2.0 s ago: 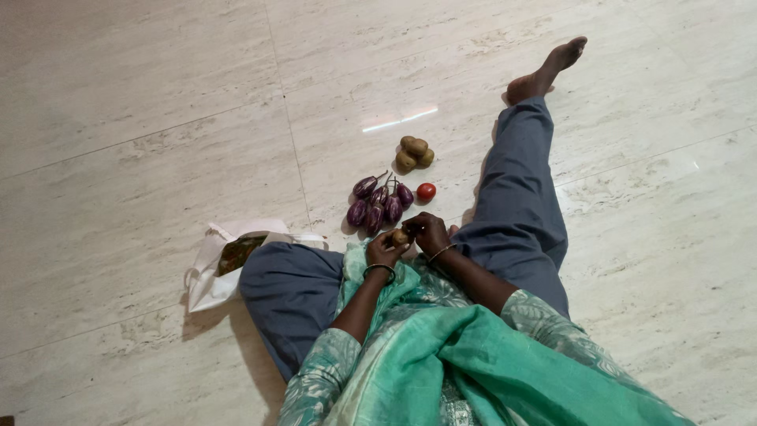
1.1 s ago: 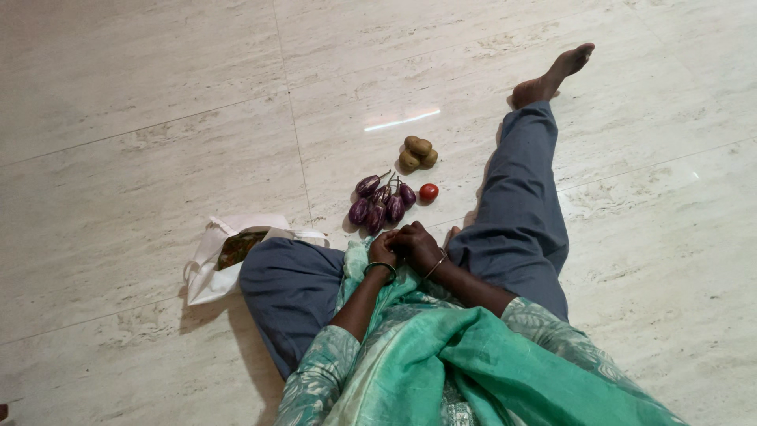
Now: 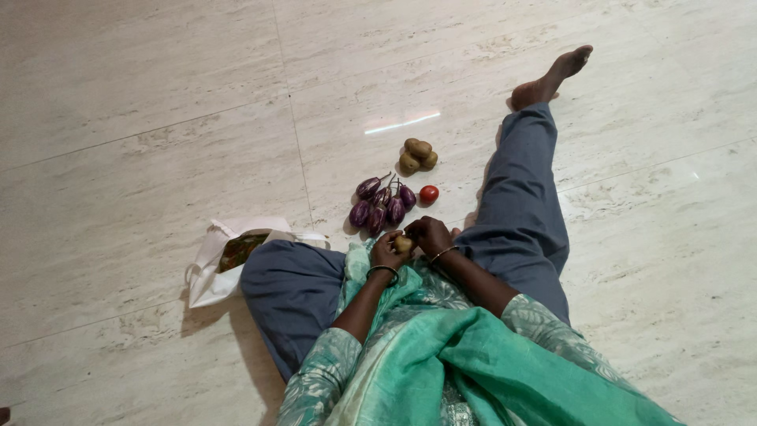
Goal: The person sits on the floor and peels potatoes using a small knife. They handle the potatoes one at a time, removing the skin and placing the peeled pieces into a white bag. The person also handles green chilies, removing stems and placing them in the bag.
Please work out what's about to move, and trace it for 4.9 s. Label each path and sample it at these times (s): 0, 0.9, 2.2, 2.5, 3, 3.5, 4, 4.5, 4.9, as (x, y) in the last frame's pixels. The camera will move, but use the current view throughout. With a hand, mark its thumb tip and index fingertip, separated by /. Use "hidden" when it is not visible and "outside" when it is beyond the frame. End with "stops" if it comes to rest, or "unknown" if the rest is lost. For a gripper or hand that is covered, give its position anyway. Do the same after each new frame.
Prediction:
small brown potato: (402, 244) hidden (392, 232) (398, 233) stops
left hand: (415, 253)/(402, 232) (408, 248)/(402, 226) (394, 232)/(388, 220) (398, 231)/(391, 218) (407, 240)/(397, 222) (410, 240)/(401, 221) (407, 238)/(394, 222) (413, 245)/(397, 222) (413, 245)/(401, 220)
right hand: (410, 234)/(407, 229) (399, 251)/(394, 245) (410, 235)/(400, 228) (413, 231)/(405, 221) (414, 230)/(406, 220) (413, 228)/(405, 221) (413, 235)/(404, 227) stops

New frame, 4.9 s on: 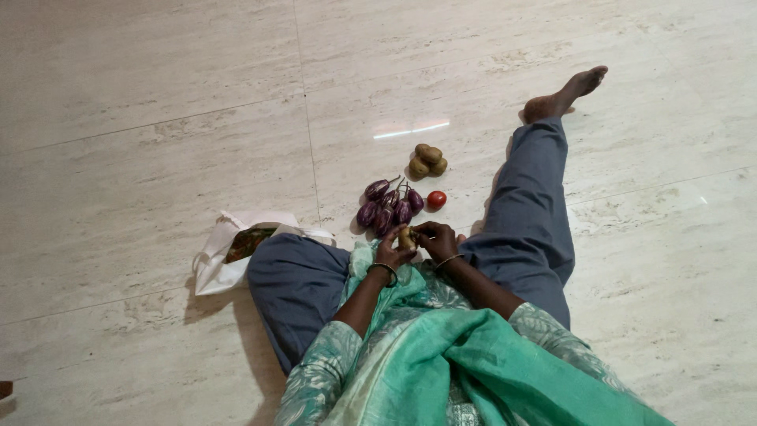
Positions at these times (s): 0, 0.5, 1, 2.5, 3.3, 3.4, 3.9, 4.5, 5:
left hand: (418, 247)/(408, 222) (399, 233)/(395, 221) (400, 231)/(395, 216) (403, 237)/(397, 226) (411, 242)/(404, 231) (418, 248)/(408, 234) (407, 244)/(395, 232) (404, 238)/(394, 226) (408, 243)/(401, 229)

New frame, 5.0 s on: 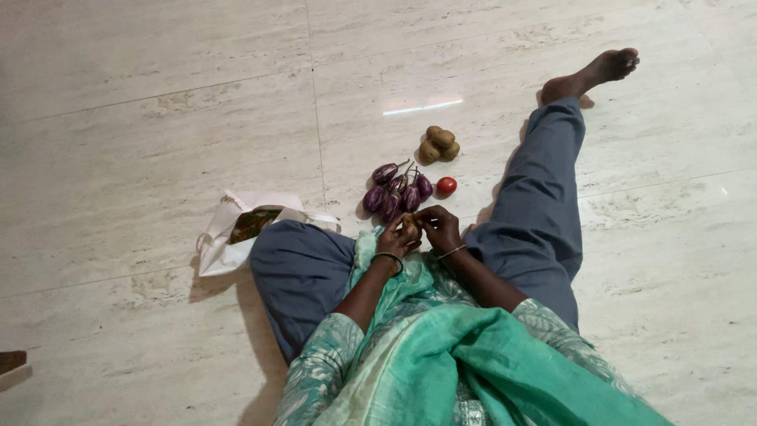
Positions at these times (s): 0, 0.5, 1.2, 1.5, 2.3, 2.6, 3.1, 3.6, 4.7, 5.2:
left hand: (413, 229)/(407, 213) (413, 228)/(410, 215) (405, 227)/(396, 209) (406, 227)/(401, 216) (399, 222)/(397, 214) (410, 230)/(404, 214) (408, 223)/(404, 209) (415, 228)/(407, 212) stops

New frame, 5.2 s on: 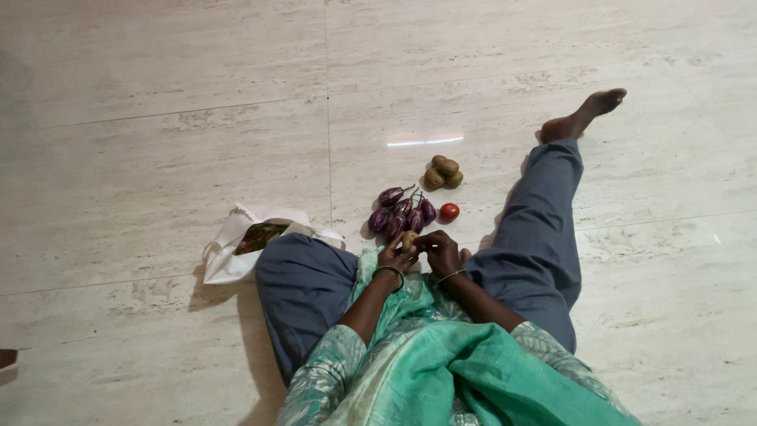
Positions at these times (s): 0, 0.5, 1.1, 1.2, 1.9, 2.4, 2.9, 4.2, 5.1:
small brown potato: (409, 241) (409, 242) (409, 244) (411, 245) (410, 246) (409, 245) (424, 253) (417, 250) (415, 250)
left hand: (416, 248)/(405, 231) (416, 249)/(405, 231) (416, 249)/(407, 234) (418, 253)/(408, 236) (416, 252)/(409, 233) (417, 252)/(407, 234) (424, 259)/(420, 237) stops

